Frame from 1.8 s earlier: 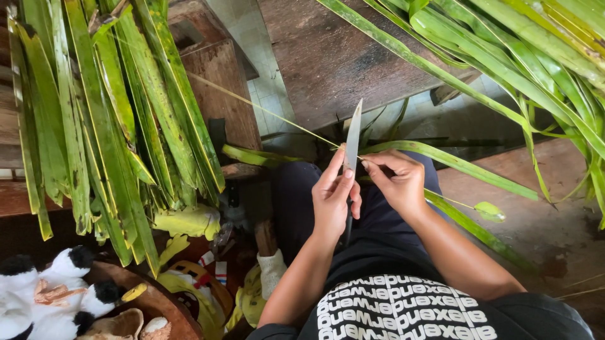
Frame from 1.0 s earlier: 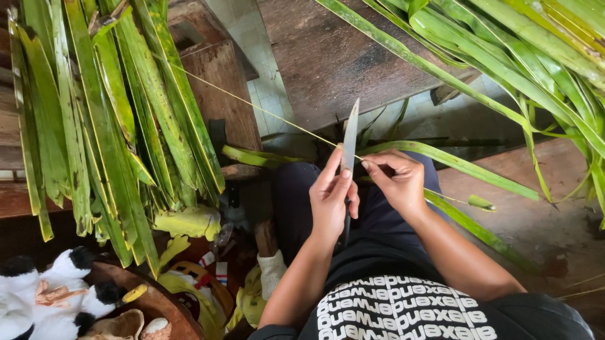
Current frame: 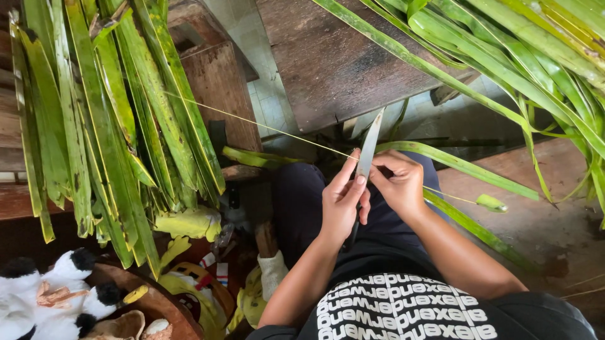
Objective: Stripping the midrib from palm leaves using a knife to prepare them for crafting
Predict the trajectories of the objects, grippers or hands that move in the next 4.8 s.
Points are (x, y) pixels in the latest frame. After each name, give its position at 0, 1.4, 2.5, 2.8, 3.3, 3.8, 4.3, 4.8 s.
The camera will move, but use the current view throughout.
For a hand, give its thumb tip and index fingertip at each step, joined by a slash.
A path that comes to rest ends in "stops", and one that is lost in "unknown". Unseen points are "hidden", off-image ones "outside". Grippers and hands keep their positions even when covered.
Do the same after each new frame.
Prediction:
knife with black handle: (363, 168) (358, 169) (360, 172) (357, 172) (341, 164) (356, 167) (354, 165) (324, 161)
left hand: (362, 179)/(357, 152) (358, 180)/(346, 150) (361, 183)/(352, 154) (359, 182)/(350, 152) (342, 175)/(332, 149) (357, 179)/(349, 150) (354, 176)/(348, 149) (326, 170)/(312, 146)

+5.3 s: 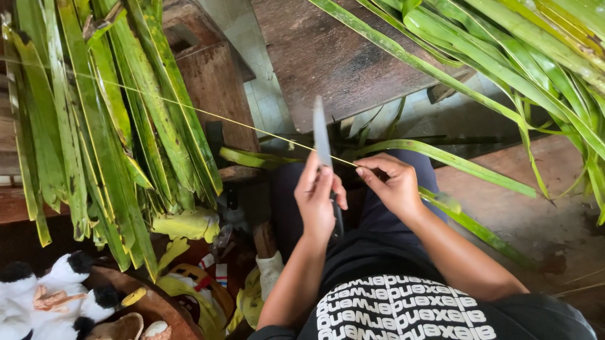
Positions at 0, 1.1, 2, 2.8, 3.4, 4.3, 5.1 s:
knife with black handle: (324, 158) (354, 169) (326, 157) (351, 165) (347, 160) (354, 166) (344, 159)
thin palm leaf midrib: (265, 132) (282, 137) (273, 133) (278, 134) (279, 127) (292, 134) (304, 140)
left hand: (325, 169)/(313, 144) (355, 180)/(349, 153) (327, 170)/(316, 146) (349, 178)/(343, 150) (345, 175)/(338, 148) (354, 179)/(347, 153) (345, 173)/(336, 148)
right hand: (360, 170)/(357, 165) (363, 167)/(360, 165) (361, 169)/(357, 168) (363, 173)/(360, 172) (362, 172)/(360, 173) (365, 172)/(362, 169) (373, 169)/(372, 166)

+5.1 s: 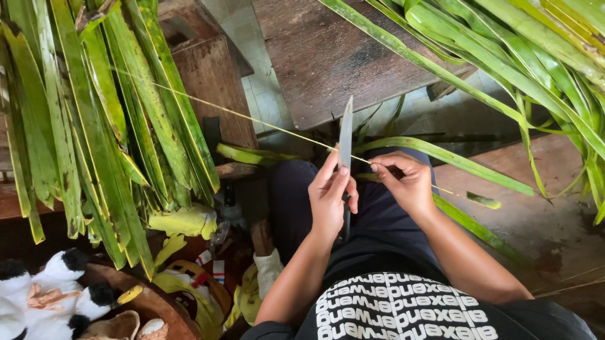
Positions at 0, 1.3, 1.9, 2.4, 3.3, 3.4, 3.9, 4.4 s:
knife with black handle: (344, 157) (347, 157) (357, 164) (331, 156) (342, 158) (338, 158) (343, 159) (325, 154)
thin palm leaf midrib: (304, 138) (328, 148) (318, 145) (317, 146) (351, 156) (349, 156) (354, 157) (382, 173)
left hand: (345, 171)/(337, 146) (347, 170)/(340, 145) (354, 177)/(348, 152) (332, 167)/(323, 144) (341, 170)/(332, 145) (339, 169)/(329, 145) (344, 171)/(335, 146) (327, 165)/(317, 140)
right hand: (373, 167)/(372, 164) (399, 171)/(401, 167) (374, 167)/(373, 164) (358, 161)/(356, 158) (351, 160)/(350, 158) (353, 161)/(352, 159) (350, 158)/(349, 154) (358, 167)/(356, 164)

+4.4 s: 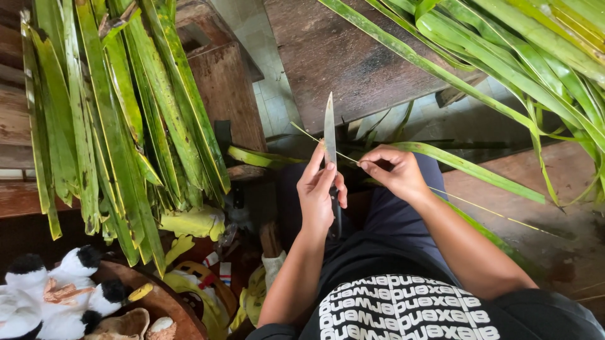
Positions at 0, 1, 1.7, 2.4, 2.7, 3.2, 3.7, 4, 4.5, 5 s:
knife with black handle: (331, 154) (328, 153) (336, 160) (346, 163) (354, 164) (363, 159) (360, 157) (359, 149) (358, 156) (309, 134)
thin palm leaf midrib: (388, 174) (402, 184) (412, 191) (422, 193) (427, 191) (435, 187) (434, 182) (434, 179) (423, 175) (370, 163)
left hand: (333, 165)/(323, 140) (330, 165)/(318, 140) (343, 171)/(337, 153) (349, 173)/(345, 162) (334, 156)/(336, 151) (344, 148)/(340, 135) (348, 158)/(321, 136) (369, 173)/(371, 170) (355, 169)/(344, 143) (312, 155)/(302, 133)
right hand: (363, 167)/(362, 164) (359, 169)/(357, 169) (346, 166)/(348, 151) (349, 159)/(350, 163) (356, 156)/(359, 162) (365, 150)/(367, 154) (363, 148)/(365, 151) (362, 139)/(363, 143) (357, 153)/(356, 158) (374, 165)/(368, 170)

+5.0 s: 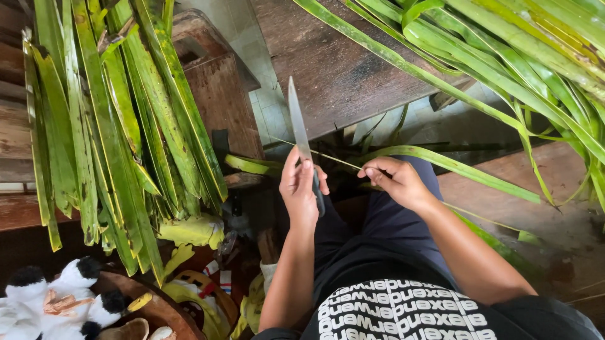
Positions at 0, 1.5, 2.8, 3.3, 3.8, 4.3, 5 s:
knife with black handle: (302, 144) (350, 168) (354, 172) (351, 170) (334, 162) (332, 161) (340, 164)
thin palm leaf midrib: (364, 170) (324, 153) (302, 138) (306, 142) (311, 150) stops
left hand: (306, 164)/(296, 143) (352, 182)/(344, 156) (355, 186)/(349, 156) (352, 185)/(344, 154) (336, 176)/(325, 151) (336, 174)/(325, 149) (343, 180)/(328, 150)
right hand: (368, 172)/(362, 177) (361, 172)/(356, 171) (363, 168)/(361, 164) (361, 169)/(360, 166) (365, 173)/(361, 169) stops

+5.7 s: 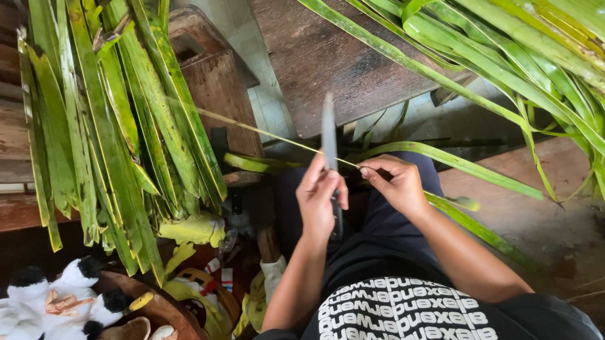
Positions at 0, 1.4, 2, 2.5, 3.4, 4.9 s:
knife with black handle: (331, 158) (344, 162) (333, 158) (359, 171) (358, 175) (349, 170)
thin palm leaf midrib: (284, 139) (288, 140) (262, 127) (264, 121) (256, 129) (245, 109)
left hand: (334, 172)/(321, 145) (347, 178)/(337, 150) (336, 173)/(326, 145) (360, 185)/(352, 155) (359, 186)/(353, 155) (352, 180)/(342, 146)

